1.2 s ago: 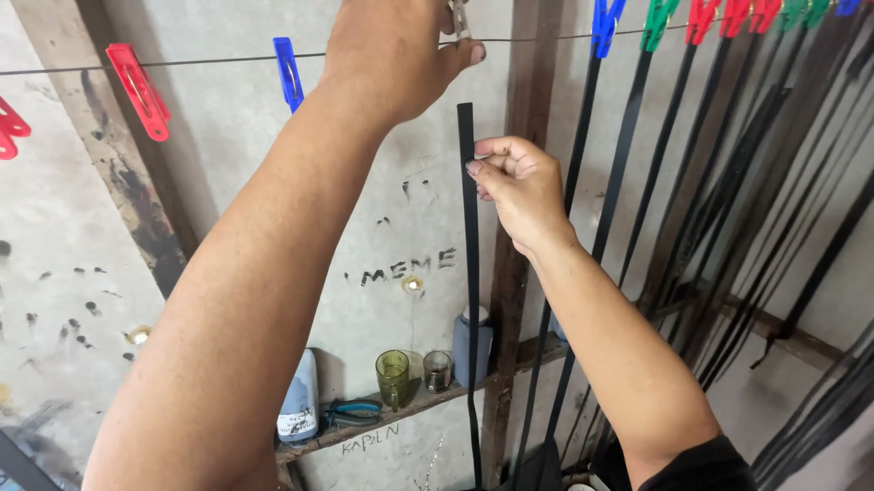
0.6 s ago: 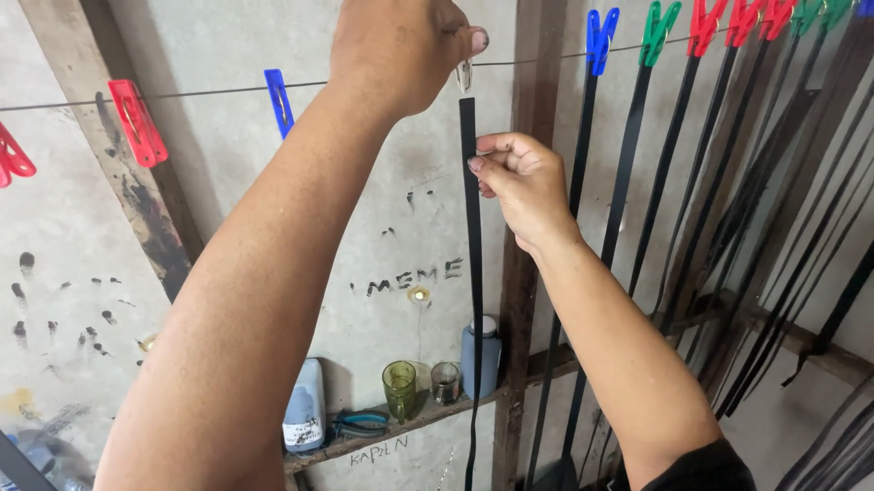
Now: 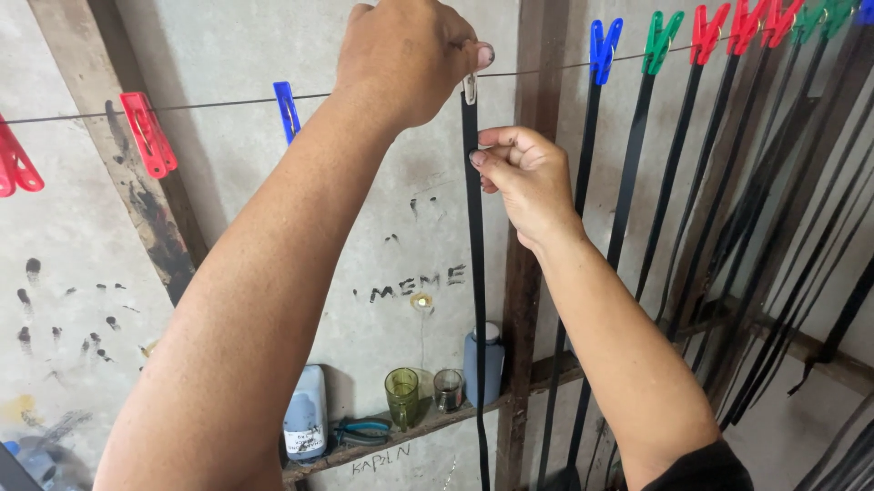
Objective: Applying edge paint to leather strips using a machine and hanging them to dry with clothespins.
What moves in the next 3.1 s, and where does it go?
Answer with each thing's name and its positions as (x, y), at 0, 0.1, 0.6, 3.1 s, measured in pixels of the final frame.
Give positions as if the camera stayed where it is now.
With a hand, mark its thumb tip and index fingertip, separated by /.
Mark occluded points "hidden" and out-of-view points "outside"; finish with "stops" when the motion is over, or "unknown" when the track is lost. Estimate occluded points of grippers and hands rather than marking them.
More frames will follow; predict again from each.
black leather strip: (478, 289) (478, 288) (469, 288) (517, 244)
white clothespin: (470, 85) (468, 86) (466, 85) (534, 98)
left hand: (488, 49)/(469, 68) (488, 51)/(470, 66) (491, 53)/(456, 76) (501, 138)/(465, 83)
right hand: (474, 156)/(479, 142) (473, 156)/(478, 141) (470, 201)/(473, 175) (489, 428)/(508, 380)

